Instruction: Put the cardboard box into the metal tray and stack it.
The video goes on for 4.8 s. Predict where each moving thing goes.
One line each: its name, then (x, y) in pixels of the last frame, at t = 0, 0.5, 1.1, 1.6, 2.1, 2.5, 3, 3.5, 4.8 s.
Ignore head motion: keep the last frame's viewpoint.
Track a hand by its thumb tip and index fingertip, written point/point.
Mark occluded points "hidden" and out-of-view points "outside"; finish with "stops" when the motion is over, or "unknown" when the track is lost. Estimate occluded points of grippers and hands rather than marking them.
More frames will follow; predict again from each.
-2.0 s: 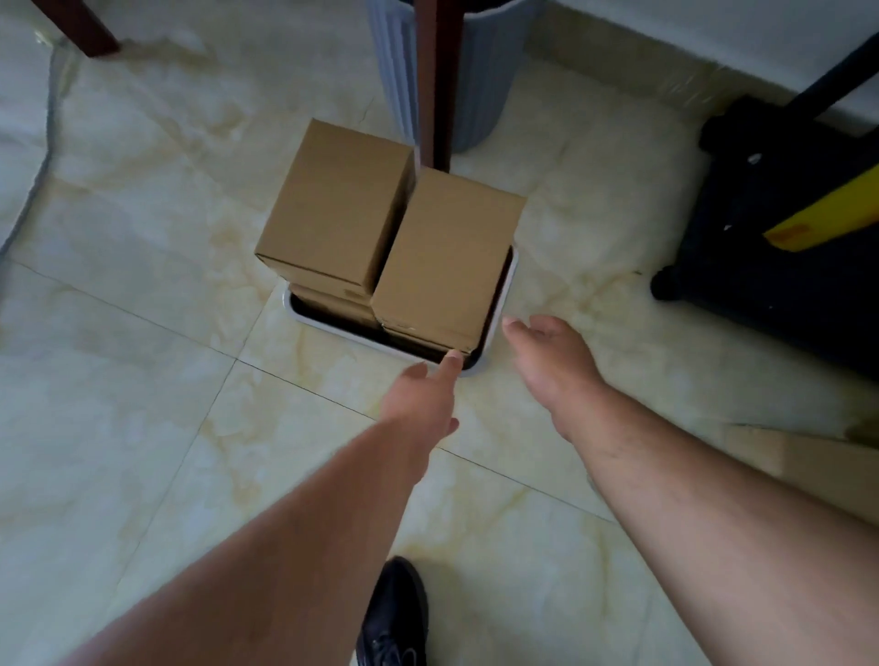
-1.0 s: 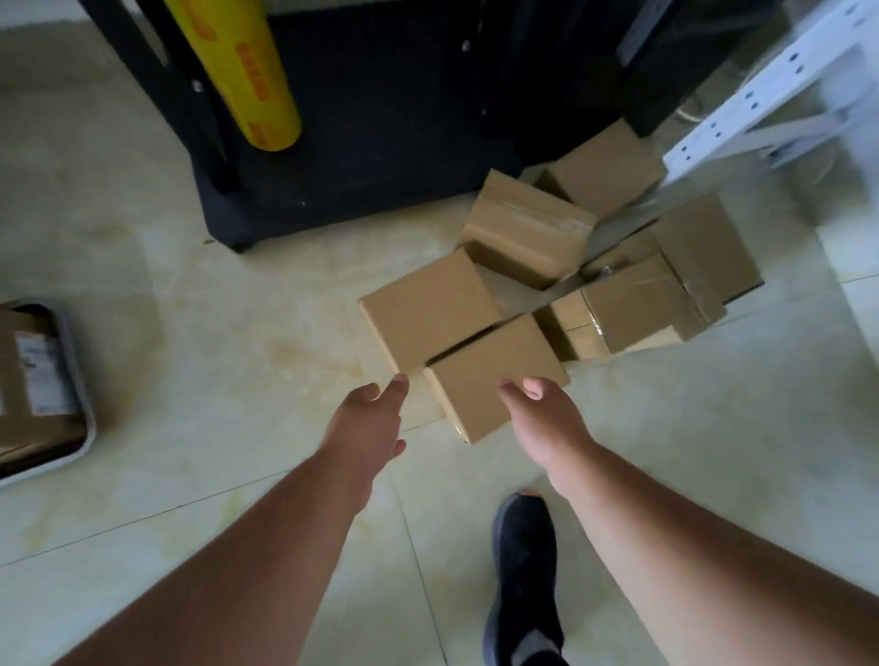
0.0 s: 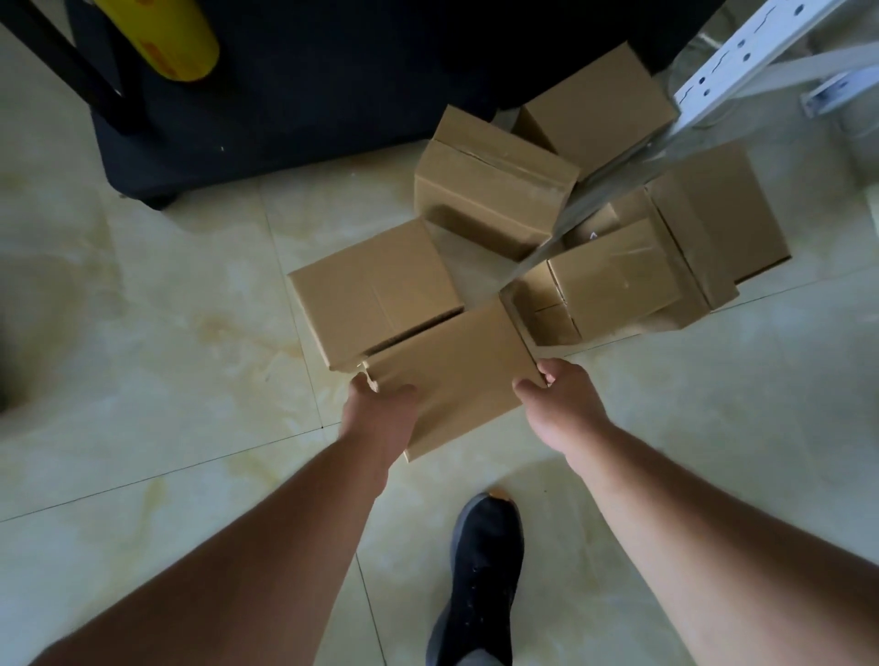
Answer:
plain cardboard box: (453, 375) (453, 412) (424, 402) (268, 320) (48, 289) outside outside outside outside
left hand: (411, 387)/(391, 384) (366, 422)/(341, 384) (319, 416)/(303, 395) (122, 375)/(107, 347) outside outside outside outside outside
right hand: (519, 375)/(539, 358) (505, 394)/(539, 389) (449, 337)/(481, 335) (168, 230)/(312, 232) outside outside outside outside outside

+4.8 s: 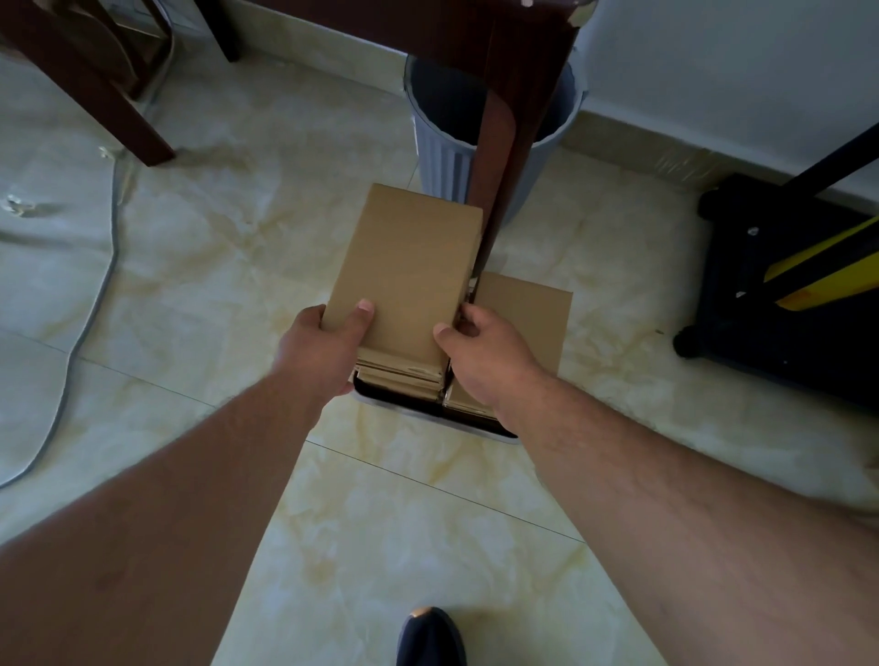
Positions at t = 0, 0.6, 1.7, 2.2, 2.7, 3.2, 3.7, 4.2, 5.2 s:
plain cardboard box: (405, 277) (384, 273) stops
plain cardboard box: (865, 555) (865, 555) (865, 555) (858, 557) outside outside outside outside (765, 443)
left hand: (365, 297)/(338, 309) (445, 436)/(403, 443) outside/(830, 553) (850, 578)/(798, 567) outside/(845, 586) outside/(816, 514) outside/(826, 544) outside/(863, 548) (799, 519)/(764, 497)
right hand: (437, 321)/(437, 312) (570, 396)/(579, 382) outside outside outside outside outside outside outside

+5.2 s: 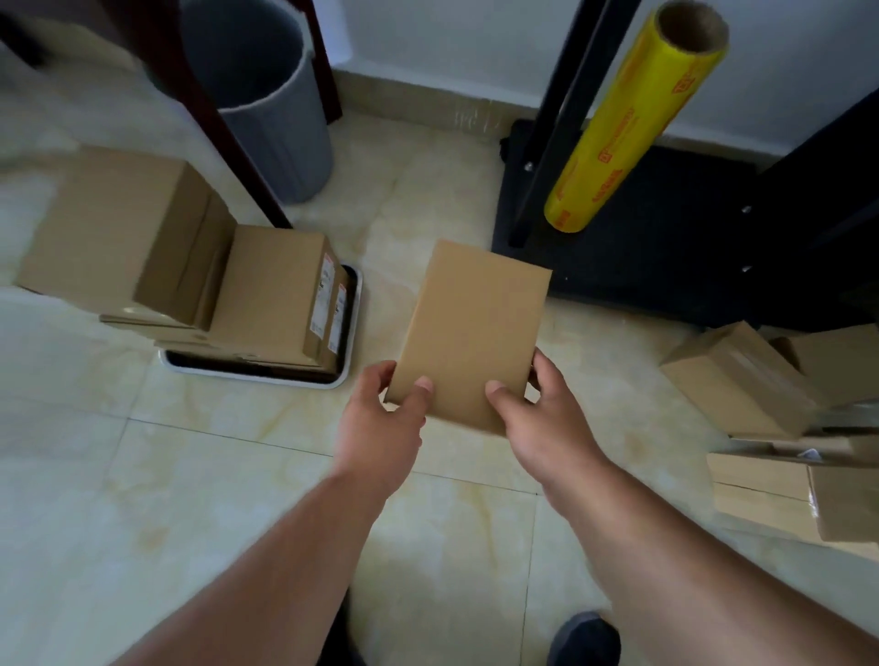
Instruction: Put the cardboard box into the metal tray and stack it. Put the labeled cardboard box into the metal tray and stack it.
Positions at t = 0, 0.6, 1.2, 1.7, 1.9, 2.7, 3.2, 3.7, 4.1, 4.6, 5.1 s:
plain cardboard box: (471, 334) (311, 241) (281, 255) (269, 254) (267, 258) (252, 271) stops
labeled cardboard box: (803, 499) (803, 499) (803, 499) (803, 499) (803, 499) (803, 499) (803, 499) (803, 499) (803, 499) (789, 488) (784, 524)
left hand: (424, 375)/(407, 364) (236, 297)/(213, 306) (204, 311)/(170, 319) (190, 308)/(152, 317) (187, 313)/(147, 322) (245, 358)/(228, 367) (424, 371)/(399, 367) (706, 444)/(655, 418) (861, 501)/(773, 464) outside/(802, 471) (869, 511)/(839, 509)
right hand: (496, 376)/(514, 339) (317, 280)/(349, 258) (271, 285)/(298, 264) (256, 283)/(285, 264) (255, 290)/(285, 270) (290, 300)/(343, 282) (471, 356)/(501, 346) (758, 463)/(764, 461) outside outside outside

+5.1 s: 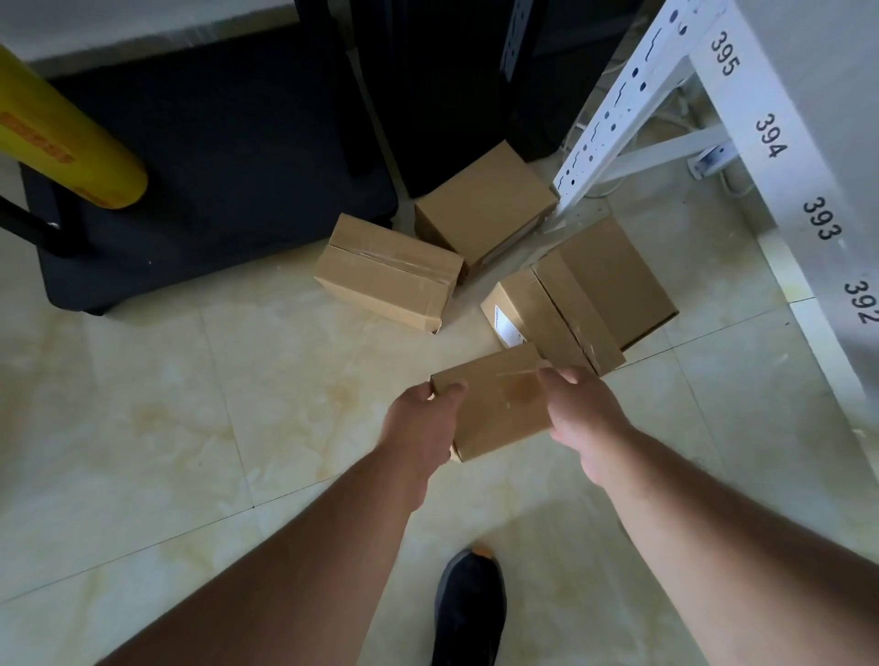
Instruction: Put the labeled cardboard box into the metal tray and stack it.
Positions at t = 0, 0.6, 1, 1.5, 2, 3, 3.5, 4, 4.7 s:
labeled cardboard box: (494, 401) (416, 392) (310, 382) (73, 390) outside outside outside outside outside
left hand: (458, 382)/(454, 387) (344, 404)/(352, 412) (171, 445)/(184, 430) outside outside unknown
right hand: (546, 362)/(548, 368) (456, 402)/(451, 411) (294, 408)/(301, 438) outside outside outside outside outside outside

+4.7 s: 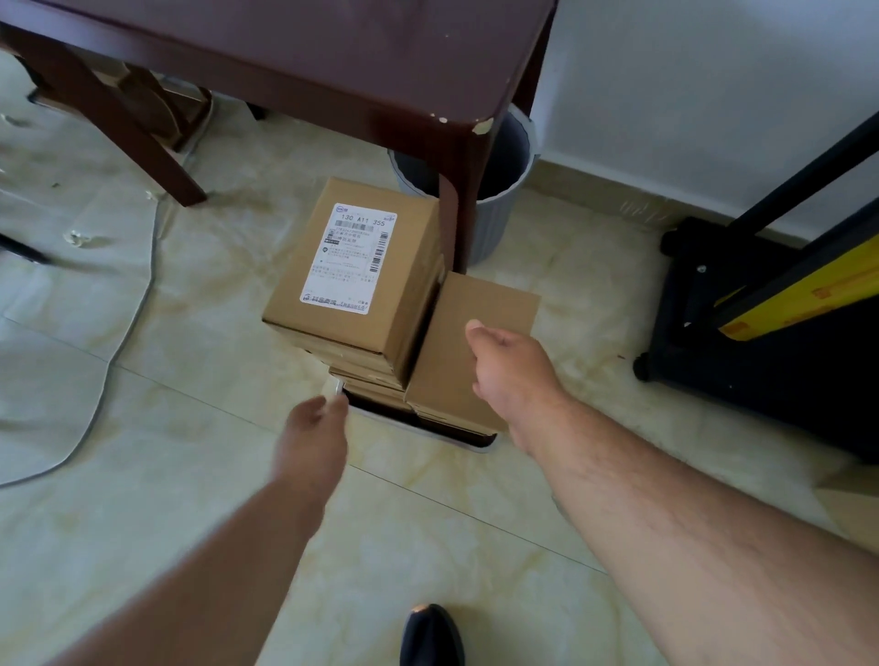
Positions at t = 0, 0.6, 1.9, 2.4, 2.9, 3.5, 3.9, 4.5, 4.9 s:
left hand: (342, 388)/(329, 395) (755, 461)/(702, 433) outside outside outside outside outside outside outside
right hand: (472, 322)/(457, 352) (848, 480)/(805, 475) outside outside outside outside outside outside outside

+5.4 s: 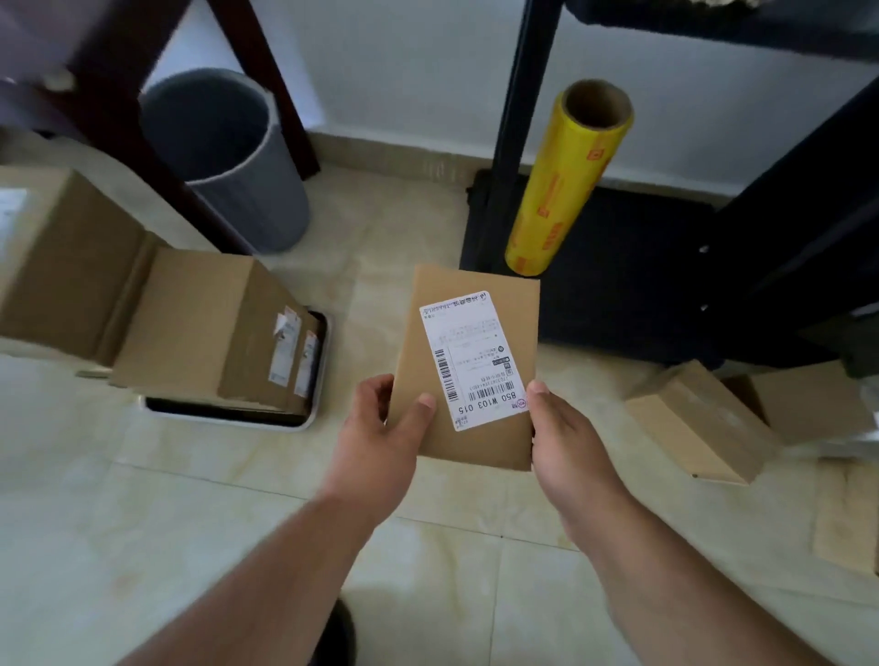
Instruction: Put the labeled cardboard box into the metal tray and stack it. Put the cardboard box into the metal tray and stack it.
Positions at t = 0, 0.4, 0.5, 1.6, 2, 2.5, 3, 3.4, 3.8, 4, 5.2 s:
labeled cardboard box: (468, 365) (299, 302) (256, 293) (121, 282) (114, 288) (99, 283) (130, 288) hidden hidden hidden hidden
taped cardboard box: (702, 422) (702, 422) (702, 422) (702, 422) (702, 422) (702, 422) (702, 422) (702, 422) (702, 422) (702, 422) (666, 448)
left hand: (423, 397)/(403, 381) (236, 330)/(239, 315) (192, 323)/(195, 313) (68, 394)/(49, 378) (68, 393)/(60, 371) (87, 406)/(81, 378) (323, 445)/(317, 427) (571, 453)/(548, 429) (710, 435)/(676, 406) (725, 423)/(690, 393) (646, 396)/(635, 417)
right hand: (535, 380)/(496, 391) (375, 323)/(348, 337) (335, 310)/(308, 326) (177, 286)/(178, 312) (168, 302)/(178, 318) (185, 301)/(161, 323) (418, 387)/(423, 386) (684, 464)/(662, 461) (838, 496)/(808, 494) (855, 487)/(824, 492) (797, 432)/(773, 452)

